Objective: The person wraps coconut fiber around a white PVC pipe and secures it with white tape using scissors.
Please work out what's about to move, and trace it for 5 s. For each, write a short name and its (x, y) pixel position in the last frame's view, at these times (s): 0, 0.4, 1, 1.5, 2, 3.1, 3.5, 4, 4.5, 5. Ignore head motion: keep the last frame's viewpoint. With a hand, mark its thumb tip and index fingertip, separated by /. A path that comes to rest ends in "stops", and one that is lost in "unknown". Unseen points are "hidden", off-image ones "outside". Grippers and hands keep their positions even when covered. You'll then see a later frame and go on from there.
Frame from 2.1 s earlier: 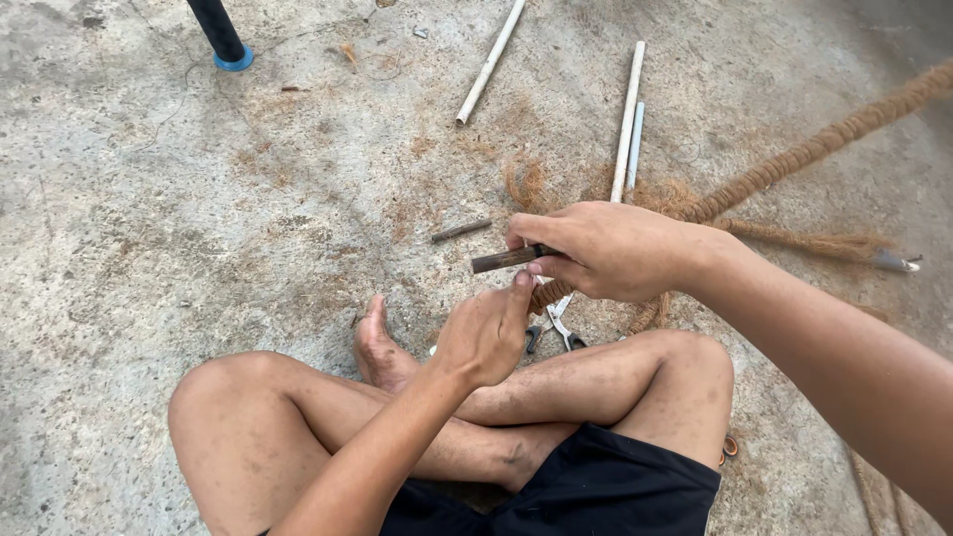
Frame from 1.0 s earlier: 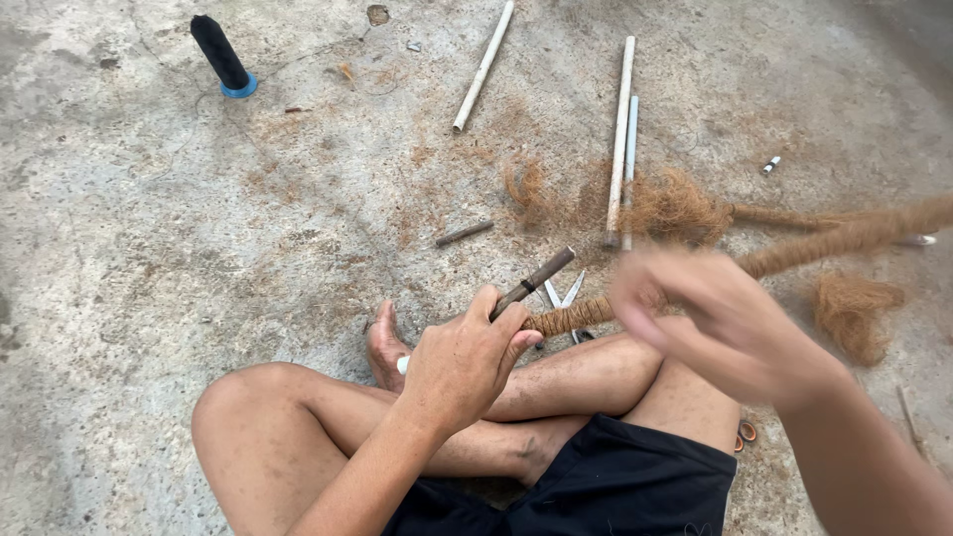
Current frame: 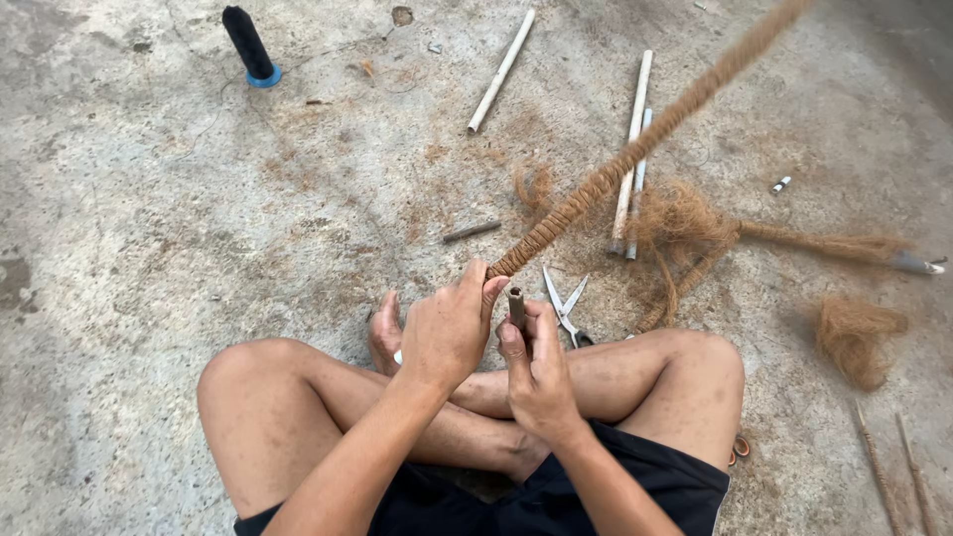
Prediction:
coconut fiber-wrapped PVC pipe: (599, 182) (691, 266) (638, 362) (715, 299) (721, 271) (517, 174) (629, 231) (623, 401) (603, 412) (542, 235)
short dark tube with black thread: (517, 311) (506, 285) (519, 316) (515, 300) (553, 291) (552, 314) (505, 316) (497, 322) (507, 207) hidden
left hand: (504, 283)/(482, 283) (511, 330)/(484, 322) (516, 375)/(491, 339) (516, 349)/(494, 333) (536, 339)/(531, 320) (467, 284)/(459, 273) (488, 303)/(469, 297) (506, 415)/(494, 370) (493, 410)/(484, 384) (458, 293)/(439, 288)
right hand: (503, 327)/(505, 314) (528, 305)/(505, 289) (506, 328)/(501, 317) (586, 321)/(574, 311) (540, 292)/(526, 298) (538, 314)/(529, 325) (517, 337)/(519, 328) (498, 318)/(509, 318) (504, 207)/(520, 221) outside/(663, 7)

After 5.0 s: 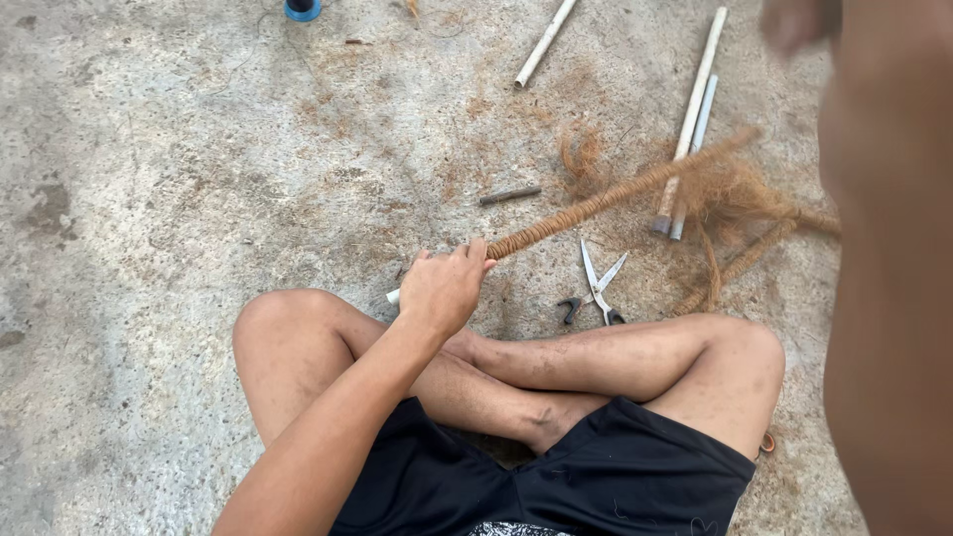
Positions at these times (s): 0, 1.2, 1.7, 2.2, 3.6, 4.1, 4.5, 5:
coconut fiber-wrapped PVC pipe: (588, 208) (753, 227) (721, 259) (719, 290) (812, 286) (769, 285) (740, 278) (727, 296)
short dark tube with black thread: hidden (534, 261) (539, 246) (571, 262) (596, 278) (564, 246) (554, 244) (562, 203)
left hand: (494, 263)/(473, 257) (564, 293)/(551, 281) (539, 306)/(493, 252) (546, 331)/(543, 348) (521, 246)/(495, 276) (537, 191)/(518, 235) (471, 158)/(464, 215) (536, 369)/(527, 367)
right hand: outside (555, 274)/(535, 252) (553, 269)/(543, 234) (573, 286)/(562, 248) (603, 309)/(586, 272) (567, 269)/(551, 241) (552, 262)/(550, 236) (555, 230)/(561, 235)

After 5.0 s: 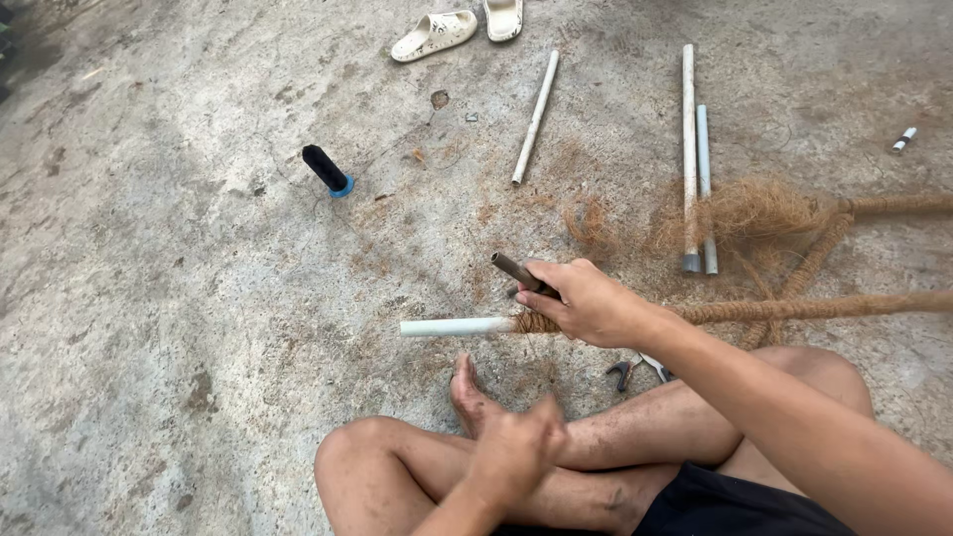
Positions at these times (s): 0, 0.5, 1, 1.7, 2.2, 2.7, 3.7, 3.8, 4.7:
coconut fiber-wrapped PVC pipe: (700, 313) (730, 289) (725, 284) (717, 303) (728, 288) (699, 383) (709, 347) (691, 293) (585, 222)
short dark tube with black thread: (523, 275) (523, 302) (527, 322) (525, 293) (524, 310) (527, 314) (559, 322) (569, 301) (505, 365)
left hand: (560, 426)/(553, 425) (481, 323)/(466, 338) (495, 345)/(481, 355) (563, 423)/(551, 423) (557, 370)/(528, 350) (544, 396)/(527, 371) (562, 401)/(539, 367) (549, 381)/(523, 353) (505, 364)/(508, 340)
right hand: (522, 300)/(534, 301) (526, 328)/(531, 324) (534, 353)/(543, 351) (531, 320)/(541, 320) (535, 335)/(547, 333) (526, 321)/(529, 325) (555, 326)/(538, 332) (560, 314)/(549, 321) (516, 389)/(509, 356)

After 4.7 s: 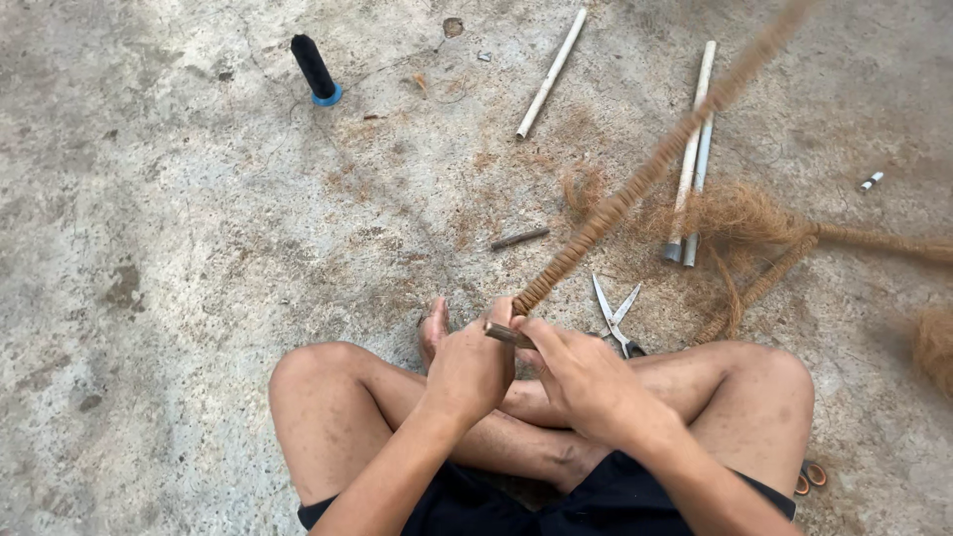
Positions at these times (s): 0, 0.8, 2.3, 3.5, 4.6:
coconut fiber-wrapped PVC pipe: (618, 205) (626, 351) (559, 156) (710, 365) (681, 174)
short dark tube with black thread: (512, 337) (507, 337) (593, 308) (546, 295) (625, 276)
left hand: (504, 335)/(510, 310) (491, 374)/(488, 362) (535, 296)/(536, 315) (556, 373)/(540, 348) (577, 307)/(567, 293)
right hand: (521, 363)/(518, 328) (523, 337)/(528, 344) (573, 309)/(569, 318) (542, 308)/(540, 308) (604, 283)/(587, 286)

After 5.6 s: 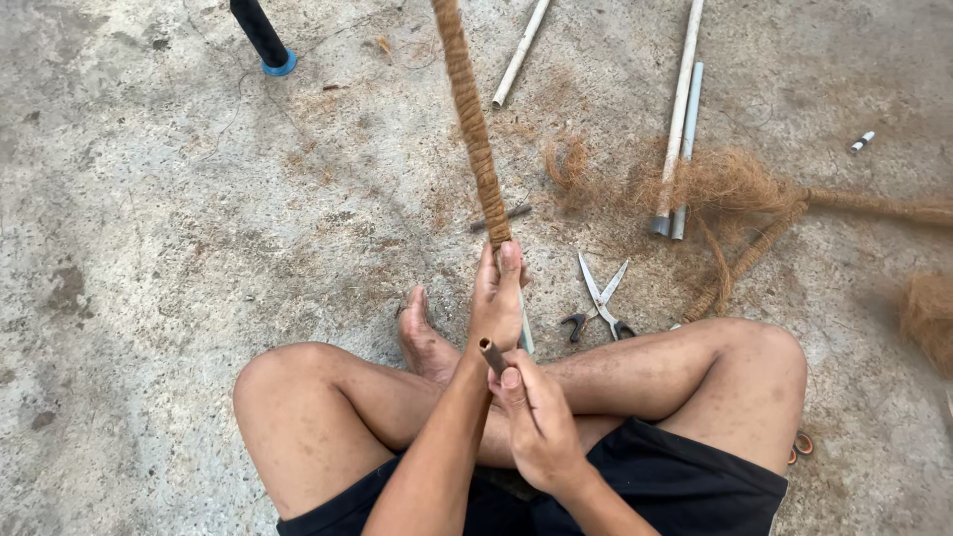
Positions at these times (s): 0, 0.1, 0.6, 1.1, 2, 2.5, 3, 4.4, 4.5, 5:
coconut fiber-wrapped PVC pipe: (476, 141) (489, 129) (565, 110) (388, 138) (313, 190) (285, 294) (282, 260) (368, 390) (375, 405) (403, 411)
short dark tube with black thread: (497, 362) (488, 384) (599, 342) (595, 326) (607, 314) (583, 318) (589, 315) (584, 271) (568, 270) (474, 260)
left hand: (509, 244)/(523, 245) (517, 237)/(532, 242) (565, 249)/(558, 237) (532, 253)/(527, 270) (518, 257)/(531, 274) (546, 262)/(552, 269) (539, 264)/(548, 272) (559, 272)/(570, 252) (578, 273)/(587, 265) (456, 236)/(478, 247)
right hand: (508, 377)/(496, 381) (495, 387)/(485, 383) (557, 342)/(568, 341) (564, 319)/(576, 329) (605, 333)/(625, 312) (581, 324)/(588, 317) (581, 315)/(584, 306) (619, 271)/(583, 274) (612, 277)/(578, 278) (597, 276)/(584, 301)

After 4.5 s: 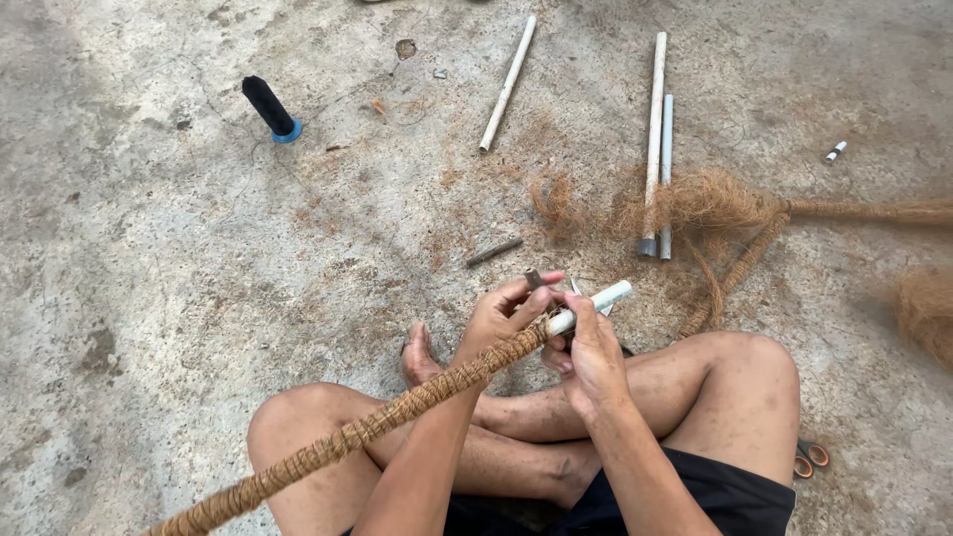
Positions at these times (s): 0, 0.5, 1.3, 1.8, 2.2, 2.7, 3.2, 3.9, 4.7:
coconut fiber-wrapped PVC pipe: (365, 429) (395, 436) (348, 356) (341, 221) (349, 212) (409, 196) (465, 193) (488, 188) (464, 191)
short dark tube with black thread: (539, 289) (453, 287) (509, 312) (461, 318) (424, 311) (440, 301) (461, 313) (448, 321) (439, 330)
left hand: (546, 291)/(558, 283) (435, 265)/(456, 274) (520, 316)/(506, 355) (486, 306)/(482, 335) (459, 292)/(446, 326) (482, 290)/(459, 329) (504, 309)/(467, 344) (491, 315)/(458, 352) (479, 331)/(443, 364)
right hand: (580, 292)/(550, 296) (571, 293)/(561, 318) (575, 278)/(578, 304) (547, 311)/(536, 328) (520, 334)/(495, 345) (510, 350)/(497, 355) (503, 335)/(484, 341) (525, 325)/(503, 346) (515, 338)/(493, 347)

